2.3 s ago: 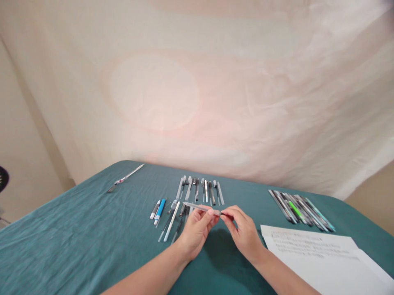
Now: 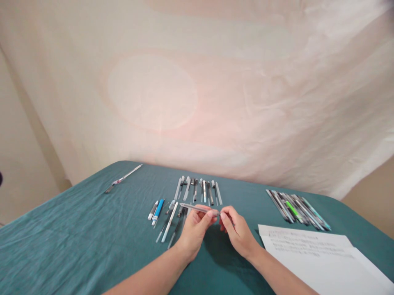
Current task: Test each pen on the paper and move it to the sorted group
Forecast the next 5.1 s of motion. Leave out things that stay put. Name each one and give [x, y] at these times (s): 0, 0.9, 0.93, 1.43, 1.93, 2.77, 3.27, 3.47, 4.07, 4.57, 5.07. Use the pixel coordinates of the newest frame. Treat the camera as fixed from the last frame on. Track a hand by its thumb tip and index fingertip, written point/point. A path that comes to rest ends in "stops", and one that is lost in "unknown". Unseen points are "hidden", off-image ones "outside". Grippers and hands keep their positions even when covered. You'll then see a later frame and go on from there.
translucent gel pen with black end: [200, 210] [202, 210] [202, 210] [201, 210] [202, 207] [324, 225] [363, 250] [367, 254] stops
right hand: [223, 216]/[221, 221] [223, 214]/[222, 224] [224, 213]/[222, 225] [223, 214]/[222, 228] [225, 209]/[222, 224] [297, 221]/[294, 223] [332, 245]/[336, 254] [334, 247]/[338, 254] [335, 249]/[336, 255] stops

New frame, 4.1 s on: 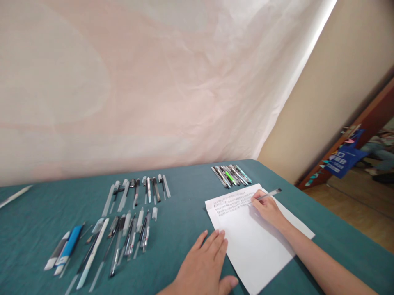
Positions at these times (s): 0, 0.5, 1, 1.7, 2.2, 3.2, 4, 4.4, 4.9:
translucent gel pen with black end: [267, 196] [267, 196] [266, 196] [257, 203] [180, 226] [185, 235] [186, 241] [185, 241] [173, 226]
clear pen cap: [155, 214] [155, 214] [155, 214] [155, 214] [163, 210] [182, 202] [186, 209] [186, 209] [174, 207]
right hand: [254, 200]/[254, 203] [253, 199]/[255, 203] [254, 200]/[255, 203] [244, 201]/[242, 200] [195, 216]/[190, 211] [197, 230]/[188, 224] [197, 232]/[186, 233] [196, 231]/[186, 233] [197, 227]/[191, 225]

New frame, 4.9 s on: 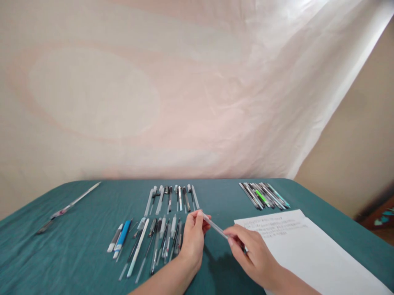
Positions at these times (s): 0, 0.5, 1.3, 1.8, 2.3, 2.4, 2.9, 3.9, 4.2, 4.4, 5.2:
translucent gel pen with black end: [224, 234] [251, 196] [278, 195] [275, 197] stops
clear pen cap: [206, 217] [237, 185] [269, 185] hidden hidden hidden hidden hidden hidden hidden hidden
translucent pen barrel: [196, 197] [196, 197] [196, 197] [196, 197] [196, 197] [196, 197] [210, 205] [200, 206] [196, 210] [197, 210] [204, 215]
thin black ink refill: [193, 200] [193, 200] [193, 200] [193, 200] [199, 203] [201, 203] [208, 207] [227, 206] [227, 218] [228, 217] [213, 216]
left hand: [202, 212]/[203, 213] [207, 212]/[205, 210] [211, 216]/[212, 216] [207, 214]/[212, 218] [198, 212]/[208, 220] [197, 212]/[208, 220] [203, 212]/[207, 217] [209, 214]/[209, 214] [203, 211]/[202, 213] [204, 210]/[203, 213] [210, 215]/[208, 215]
right hand: [232, 243]/[224, 239] [260, 204]/[259, 206] [286, 198]/[286, 202] [243, 193]/[243, 189] [192, 199]/[196, 187] [196, 199]/[198, 188] [210, 208]/[207, 207] [228, 207]/[228, 210] [238, 223]/[238, 228] [239, 221]/[238, 227] [221, 190]/[221, 195]

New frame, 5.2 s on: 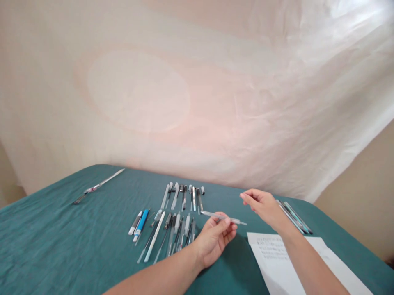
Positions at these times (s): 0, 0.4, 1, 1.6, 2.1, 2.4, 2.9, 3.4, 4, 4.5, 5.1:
small black pen end plug: hidden hidden [228, 202] [242, 223] [242, 224] [241, 225] [244, 228] [244, 228] hidden hidden hidden
right hand: [242, 197]/[239, 201] [209, 196]/[205, 192] [229, 204]/[228, 204] [246, 228]/[242, 224] [245, 229]/[241, 226] [245, 230]/[241, 226] [247, 228]/[244, 236] [246, 228]/[243, 238] [245, 229]/[243, 234] [245, 225]/[243, 242] [245, 230]/[244, 244]

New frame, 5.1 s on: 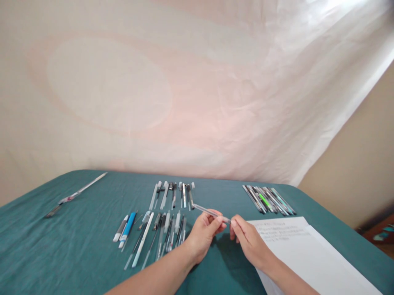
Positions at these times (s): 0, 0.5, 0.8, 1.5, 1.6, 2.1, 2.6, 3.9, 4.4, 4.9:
translucent pen barrel: [212, 212] [211, 212] [212, 212] [211, 212] [212, 213] [223, 220] [263, 208] [320, 235] [322, 235] [319, 234]
left hand: [222, 218]/[221, 216] [222, 218]/[220, 215] [222, 218]/[221, 215] [222, 217]/[220, 216] [222, 217]/[220, 215] [229, 223]/[232, 232] [250, 257]/[254, 254] [258, 287]/[264, 263] stops
right hand: [233, 222]/[232, 236] [233, 220]/[231, 229] [233, 219]/[230, 227] [233, 220]/[231, 228] [232, 221]/[231, 230] [235, 219]/[229, 214] [255, 210]/[248, 206] [302, 232]/[305, 240] stops

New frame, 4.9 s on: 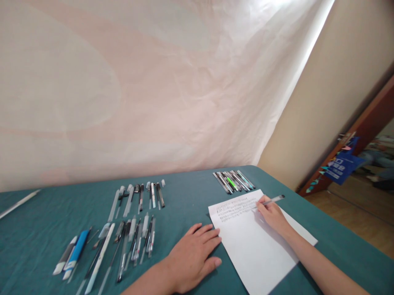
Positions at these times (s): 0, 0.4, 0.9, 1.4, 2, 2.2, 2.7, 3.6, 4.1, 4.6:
translucent pen barrel: [269, 202] [270, 202] [243, 199] [169, 182] [190, 195] [201, 215] [211, 224] [208, 226] [210, 228] [203, 220]
small black pen end plug: [283, 197] [284, 197] [255, 207] [170, 189] [195, 206] [207, 236] [231, 232] [227, 239] [228, 242] [221, 229]
clear pen cap: [163, 182] [163, 182] [163, 182] [163, 182] [180, 200] [187, 210] [184, 213] [188, 213] [189, 214] [185, 212]
left hand: [221, 265]/[227, 241] [221, 264]/[227, 242] [200, 225]/[206, 224] [176, 208]/[183, 221] [179, 208]/[182, 213] [186, 212]/[184, 210] [179, 206]/[182, 211] [182, 208]/[187, 211] [183, 210]/[188, 213] [182, 208]/[179, 209]
right hand: [258, 204]/[260, 209] [259, 203]/[261, 208] [231, 197]/[226, 195] [163, 185]/[161, 179] [181, 201]/[179, 192] [190, 215]/[190, 204] [206, 214]/[193, 214] [199, 217]/[193, 219] [200, 217]/[192, 220] [194, 216]/[191, 213]

